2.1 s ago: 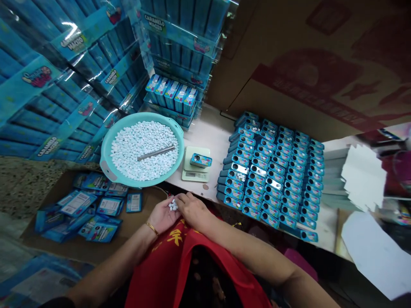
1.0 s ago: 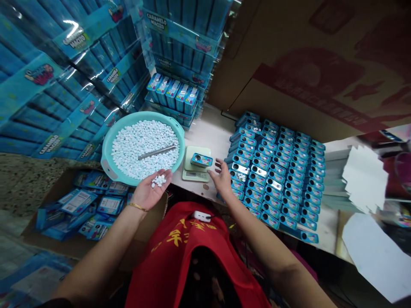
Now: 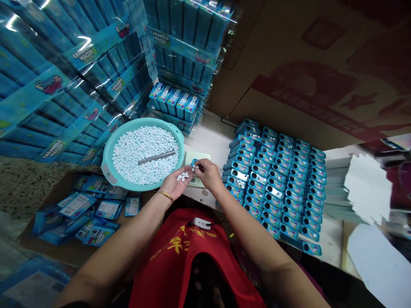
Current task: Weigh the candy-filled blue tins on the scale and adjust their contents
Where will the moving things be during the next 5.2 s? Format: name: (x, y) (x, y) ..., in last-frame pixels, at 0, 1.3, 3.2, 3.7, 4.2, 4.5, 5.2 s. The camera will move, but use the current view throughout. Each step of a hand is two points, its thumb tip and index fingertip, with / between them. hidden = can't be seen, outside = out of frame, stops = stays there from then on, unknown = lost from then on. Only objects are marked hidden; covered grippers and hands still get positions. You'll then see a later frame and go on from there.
blue candy tin: (196, 164) (196, 164) (209, 116) stops
blue candy tin: (231, 209) (231, 209) hidden hidden hidden hidden (222, 210)
handful of white candies: (183, 176) (177, 208) hidden (159, 211) (163, 206) (165, 204) (162, 207)
left hand: (187, 169)/(188, 166) (182, 199)/(184, 198) unknown
right hand: (196, 168)/(193, 166) (186, 208)/(180, 203) (215, 119)/(216, 111) (197, 146)/(193, 148) (223, 121)/(218, 118) (235, 196)/(231, 192) (227, 214)/(222, 213)

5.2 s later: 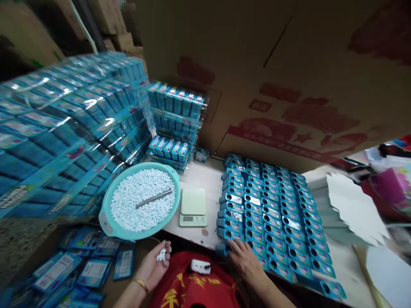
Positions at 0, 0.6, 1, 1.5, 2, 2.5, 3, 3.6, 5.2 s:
blue candy tin: (224, 250) (190, 201) stops
handful of white candies: (162, 256) (167, 253) (178, 270) (182, 255) (176, 254) (157, 242) hidden hidden hidden
left hand: (168, 243)/(169, 243) (170, 240)/(173, 239) (183, 249)/(186, 252) (186, 242)/(191, 242) (180, 240)/(184, 239) (161, 233)/(164, 229) (173, 240)/(183, 239) (173, 241)/(179, 240) (146, 208)/(150, 203)
right hand: (232, 254)/(226, 254) (189, 211)/(186, 206) (185, 270)/(181, 267) (194, 238)/(190, 237) (192, 200)/(189, 198) (196, 200)/(193, 198) (178, 264)/(171, 259) (194, 214)/(190, 212) unknown

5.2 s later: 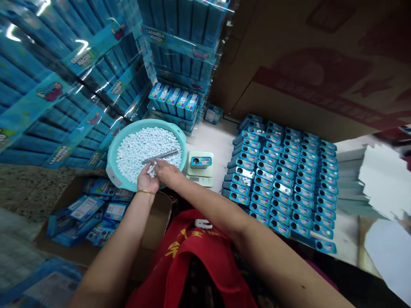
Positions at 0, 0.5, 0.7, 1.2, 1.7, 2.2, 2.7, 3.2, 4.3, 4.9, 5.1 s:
blue candy tin: (201, 162) (201, 162) (201, 162) (201, 162) (201, 162) (201, 162) (207, 140) (212, 119) stops
handful of white candies: (152, 169) (160, 169) (166, 180) (161, 201) (165, 198) (166, 189) (157, 197) (164, 196) (169, 204) (175, 207) (180, 198)
left hand: (149, 166)/(153, 162) (158, 164)/(160, 161) (164, 175)/(167, 171) (161, 195)/(164, 190) (164, 192)/(168, 187) (167, 182)/(170, 179) (159, 190)/(161, 184) (167, 190)/(168, 186) (172, 194)/(175, 191) (179, 198)/(180, 198) (184, 189)/(186, 188)

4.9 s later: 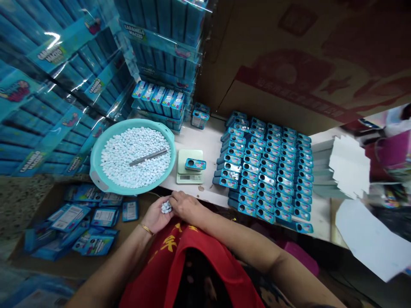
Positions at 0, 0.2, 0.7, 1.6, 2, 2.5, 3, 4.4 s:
handful of white candies: (166, 207) (172, 197) (174, 180) (172, 202) (170, 200) (172, 200) (175, 205) (173, 208)
left hand: (171, 198)/(172, 198) (175, 189)/(177, 187) (177, 173)/(181, 169) (174, 194)/(177, 191) (171, 192)/(176, 188) (173, 190)/(178, 188) (179, 195)/(180, 195) (178, 196)/(180, 196)
right hand: (174, 205)/(172, 203) (179, 195)/(176, 191) (192, 165)/(188, 163) (183, 196)/(179, 193) (192, 165)/(187, 162) (184, 192)/(178, 185) (182, 206)/(175, 202) (179, 208)/(174, 205)

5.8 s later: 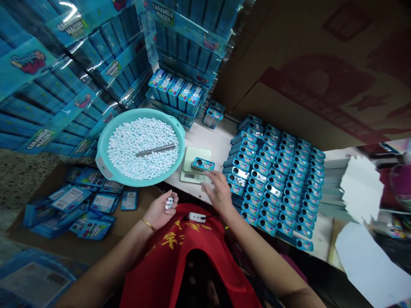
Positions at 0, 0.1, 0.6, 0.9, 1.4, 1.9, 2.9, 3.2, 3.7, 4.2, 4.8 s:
blue candy tin: (203, 165) (203, 165) (210, 129) (210, 123) stops
blue candy tin: (235, 189) (235, 189) (235, 189) (235, 189) (223, 187) (198, 165) (198, 165) (198, 165) (194, 170) (202, 172) (198, 176)
handful of white candies: (169, 203) (162, 199) (157, 196) (163, 195) (169, 195) (167, 198) (175, 202) (177, 203) (177, 186) (184, 178) (184, 178)
left hand: (173, 193)/(175, 195) (165, 189)/(168, 190) (161, 188)/(161, 186) (166, 186)/(168, 185) (173, 186)/(176, 187) (166, 187)/(174, 185) (181, 188)/(186, 188) (177, 193)/(180, 193) (174, 176)/(179, 176) (183, 169)/(188, 167) (185, 169)/(187, 168)
right hand: (202, 185)/(201, 174) (207, 175)/(211, 160) (213, 135)/(213, 127) (226, 140)/(224, 135) (225, 190)/(222, 189) (177, 190)/(176, 181) (178, 203)/(173, 201) (191, 191)/(188, 184) (202, 176)/(197, 165) (198, 188)/(187, 180) (205, 182)/(199, 171)

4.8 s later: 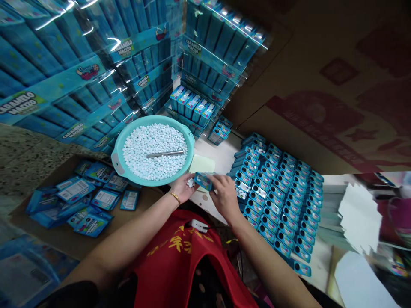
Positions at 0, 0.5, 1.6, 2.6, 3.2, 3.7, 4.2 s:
blue candy tin: (204, 181) (206, 171) (207, 170) (206, 170) (207, 169) (213, 139) (216, 139)
blue candy tin: (241, 194) (241, 194) (241, 194) (241, 194) (241, 194) (241, 194) (235, 187)
handful of white candies: (190, 182) (176, 196) (177, 215) (175, 203) (171, 211) (167, 206) (175, 203)
left hand: (192, 174)/(194, 174) (178, 191)/(181, 187) (182, 207)/(185, 206) (178, 197)/(183, 193) (176, 204)/(179, 204) (171, 199)/(174, 198) (180, 197)/(182, 196)
right hand: (211, 188)/(206, 177) (207, 178)/(212, 168) (182, 218)/(181, 217) (212, 167)/(210, 165) (210, 182)/(215, 169) (217, 143)/(216, 138) (234, 195)/(233, 194)

